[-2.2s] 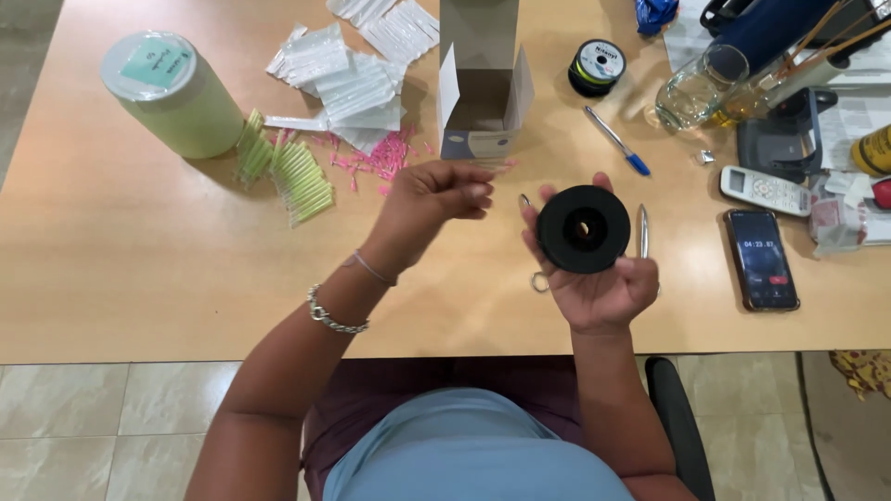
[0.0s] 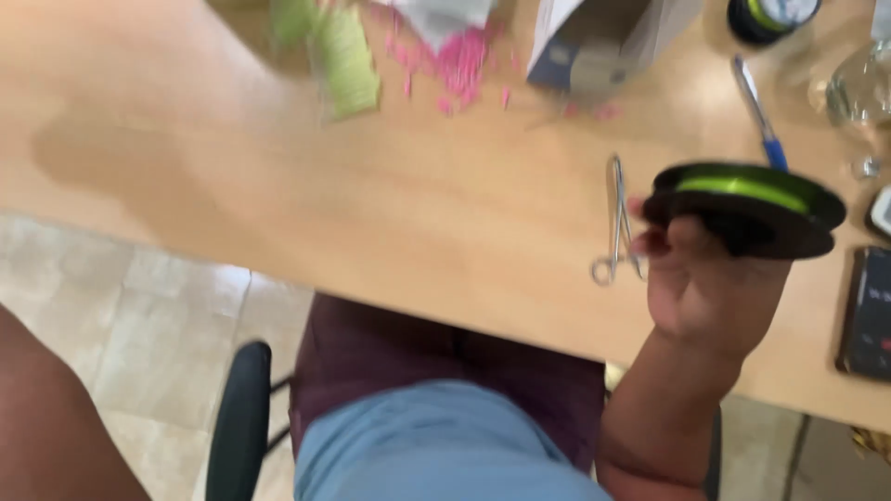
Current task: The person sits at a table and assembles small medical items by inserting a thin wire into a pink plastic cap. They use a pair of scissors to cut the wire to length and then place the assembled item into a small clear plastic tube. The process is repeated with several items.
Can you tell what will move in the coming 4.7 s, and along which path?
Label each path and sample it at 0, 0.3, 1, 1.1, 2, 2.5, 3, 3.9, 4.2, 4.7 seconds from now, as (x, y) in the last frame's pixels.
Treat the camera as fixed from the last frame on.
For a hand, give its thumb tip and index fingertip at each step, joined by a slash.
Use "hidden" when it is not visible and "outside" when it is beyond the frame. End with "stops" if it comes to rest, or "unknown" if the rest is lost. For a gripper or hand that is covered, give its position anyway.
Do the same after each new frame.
black spool of green line: (742, 209) (820, 155) (788, 194) (752, 186) (703, 184) stops
steel scissors: (865, 319) (865, 319) (865, 319) (865, 319) (788, 286) (760, 285) (722, 288) (754, 271) (752, 285) (739, 268)
piece of thin green line: hidden hidden hidden hidden hidden hidden hidden (668, 198) (637, 220) (579, 213)
right hand: (679, 214)/(702, 180) (739, 162)/(786, 137) (744, 198)/(813, 197) (723, 192)/(790, 189) (719, 329)/(736, 322) (713, 330)/(731, 322) (672, 302)/(669, 309) (699, 296)/(716, 292) (717, 323)/(758, 333) (707, 283)/(727, 290)

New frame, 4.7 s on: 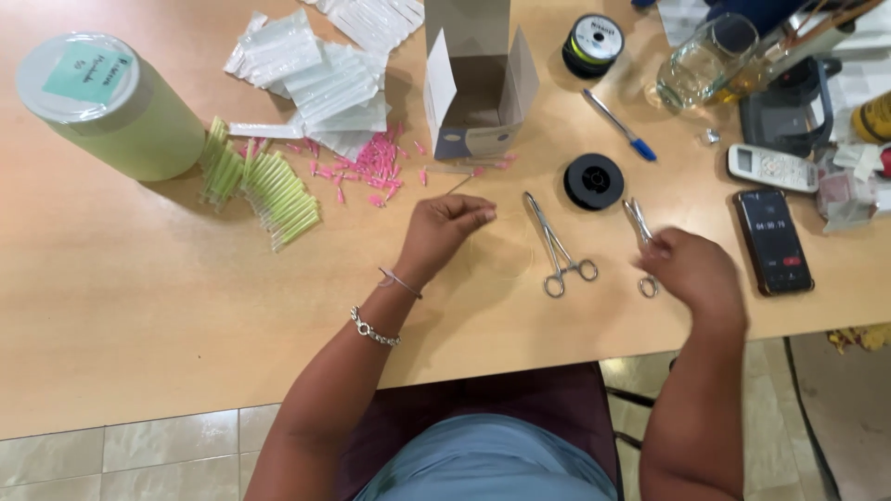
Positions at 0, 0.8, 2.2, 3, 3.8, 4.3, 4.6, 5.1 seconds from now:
needle with pink hub: (464, 180) (468, 175) (426, 171) (429, 174) (427, 184) (438, 188) stops
piece of thin green line: (510, 239) (505, 158) (479, 198) (468, 194) (464, 199) (463, 196) (459, 198) (457, 215)
left hand: (494, 213)/(494, 212) (468, 187)/(465, 179) (421, 165)/(418, 162) (423, 166)/(420, 163) (408, 161)/(405, 158) (427, 168)/(426, 165) stops
right hand: (630, 258)/(647, 258) (540, 158)/(541, 150) (483, 194)/(486, 193) (471, 194)/(472, 193) (467, 198)/(475, 189) (463, 200)/(483, 187) (460, 212)/(481, 178) (466, 214)/(476, 202)

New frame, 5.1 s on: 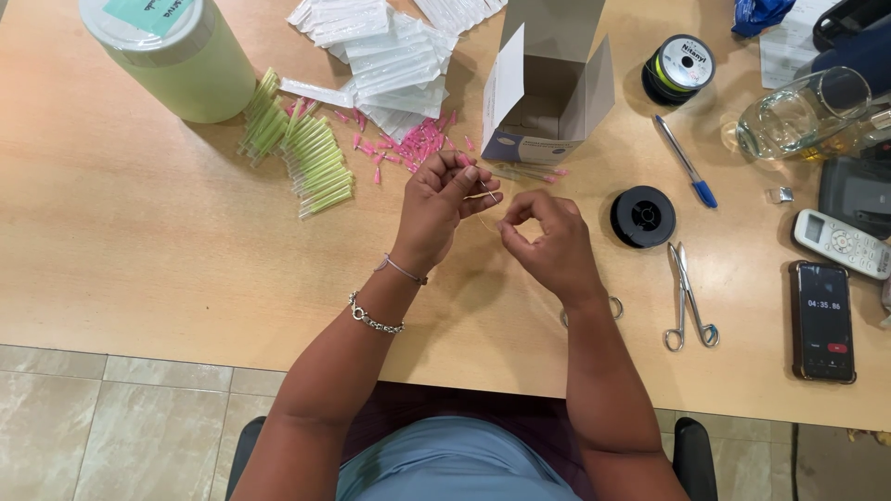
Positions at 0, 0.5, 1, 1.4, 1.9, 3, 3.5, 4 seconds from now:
needle with pink hub: (479, 192) (492, 206) (514, 236) (509, 228) (513, 233) stops
piece of thin green line: (491, 223) (501, 228) (545, 201) (531, 181) (540, 200) (515, 284) (512, 287) (506, 271)
left hand: (470, 169)/(469, 164) (493, 189)/(493, 182) (518, 227)/(521, 211) (511, 218)/(514, 202) (516, 227)/(520, 212) stops
right hand: (502, 224)/(515, 214) (503, 218)/(520, 195) (650, 170)/(648, 175) (645, 170)/(679, 159) (570, 178)/(573, 181) (524, 201)/(529, 194) stops

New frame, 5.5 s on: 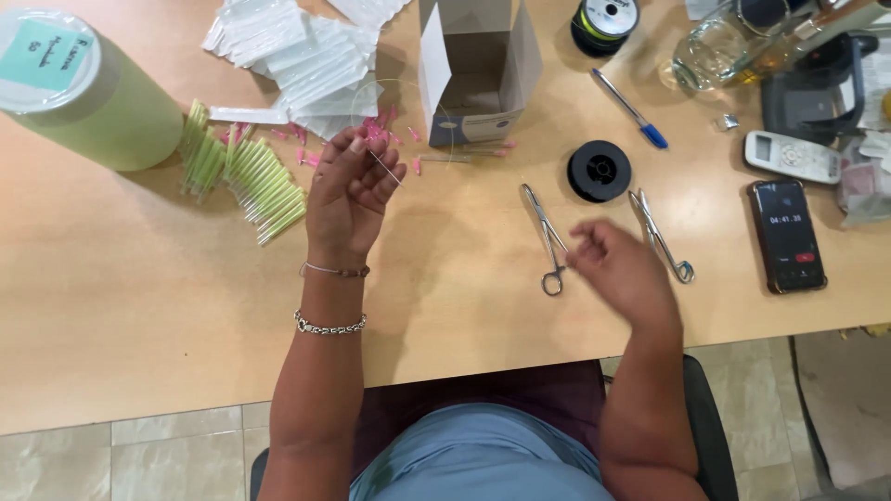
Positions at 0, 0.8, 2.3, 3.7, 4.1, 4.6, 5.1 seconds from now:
curved steel forceps: (548, 239) (604, 264) (507, 252) (511, 254) (510, 254) (512, 254) (504, 254)
needle with pink hub: (383, 164) (498, 184) (523, 201) (524, 203) (521, 205) stops
piece of thin green line: (383, 90) (462, 162) (458, 180) stops
left hand: (362, 146)/(365, 134) (467, 184)/(462, 180) (492, 206)/(488, 203) (497, 208)/(498, 214) stops
right hand: (564, 255)/(572, 236) (554, 299)/(594, 280) (477, 300)/(496, 295) (484, 294)/(508, 298) (484, 287)/(506, 299) (489, 296)/(497, 309) (482, 285)/(498, 296)

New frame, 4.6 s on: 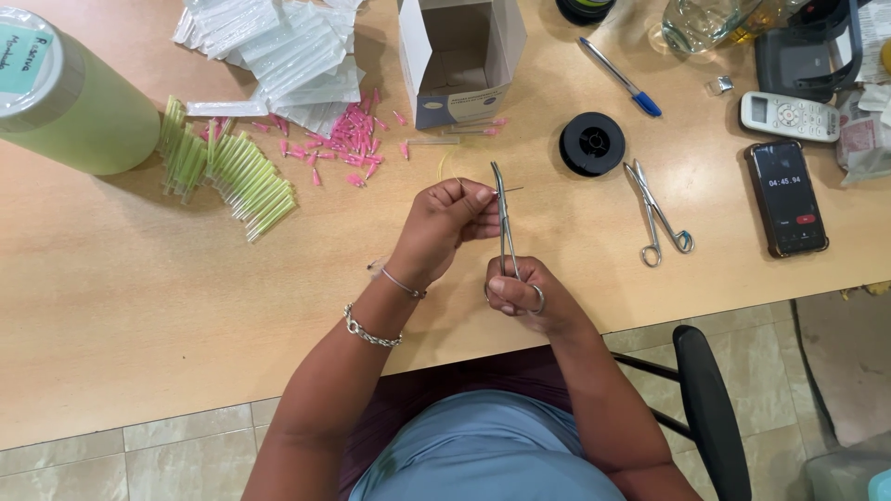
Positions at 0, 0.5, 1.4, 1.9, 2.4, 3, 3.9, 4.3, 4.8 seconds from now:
curved steel forceps: (507, 237) (499, 237) (501, 247) (509, 242) (532, 252) (547, 195) stops
needle with pink hub: (505, 191) (511, 191) (512, 197) (517, 192) (473, 152) (476, 152) (444, 161) (447, 161) (451, 162)
piece of thin green line: (444, 163) (440, 162) (389, 179) (411, 175) (407, 163) (386, 164) (499, 138) (480, 124) (457, 108)
left hand: (486, 191)/(492, 197) (484, 189)/(488, 195) (485, 202)/(469, 228) (485, 198)/(494, 211) (459, 172)/(474, 179) (461, 171)/(468, 171) (435, 154)/(443, 160) outside (367, 130)/(367, 122)
right hand: (486, 280)/(495, 293) (478, 270)/(495, 280) (482, 279)/(500, 289) (489, 287)/(502, 294) (503, 308)/(527, 280) (554, 228)/(569, 207) (593, 90)/(591, 100) (714, 82)/(715, 77) (540, 100)/(540, 103)

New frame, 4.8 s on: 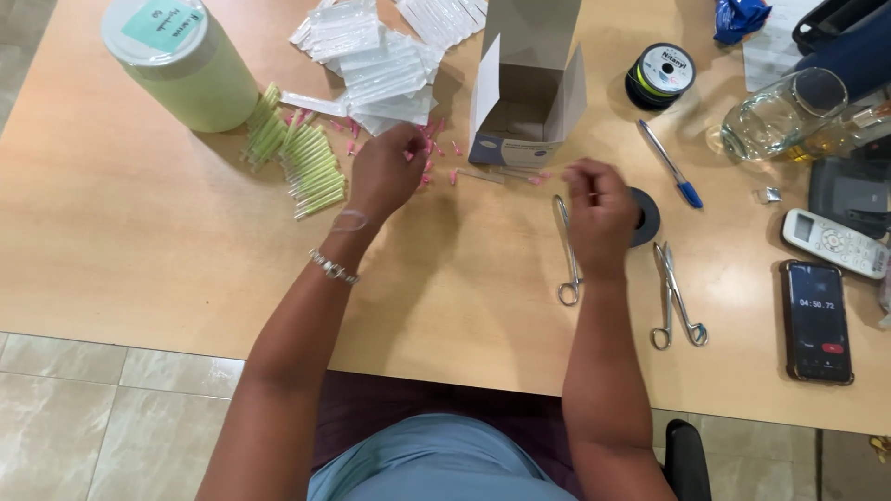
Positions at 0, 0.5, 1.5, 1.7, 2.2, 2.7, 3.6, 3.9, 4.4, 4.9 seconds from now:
steel scissors: (672, 294) (672, 294) (672, 294) (672, 294) (672, 294) (672, 294) (667, 296) (663, 300) (511, 304) (501, 277)
needle with pink hub: (482, 200) (486, 201) (498, 197) (499, 203) (504, 211) (504, 211) (511, 223) (506, 213) (504, 212) (511, 222)
piece of thin green line: (501, 156) (494, 201) (514, 179) (506, 190) (511, 207) (510, 204) (505, 176) (494, 172) (486, 171) (489, 179)
left hand: (418, 154)/(420, 147) (487, 206)/(487, 200) (492, 203)/(492, 200) (495, 208)/(494, 204) (500, 219)/(500, 213) (501, 218)/(500, 210) (508, 212)/(507, 210) (500, 202)/(499, 200) (500, 207)/(499, 205) (505, 214)/(503, 214)
right hand: (576, 167)/(575, 169) (497, 202)/(504, 202) (542, 185)/(541, 193) (528, 183)/(519, 179) (519, 195)/(525, 200) (522, 190)/(523, 189) (662, 343)/(686, 329) (666, 346)/(677, 338) (488, 354)/(493, 330) (473, 307)/(489, 313)

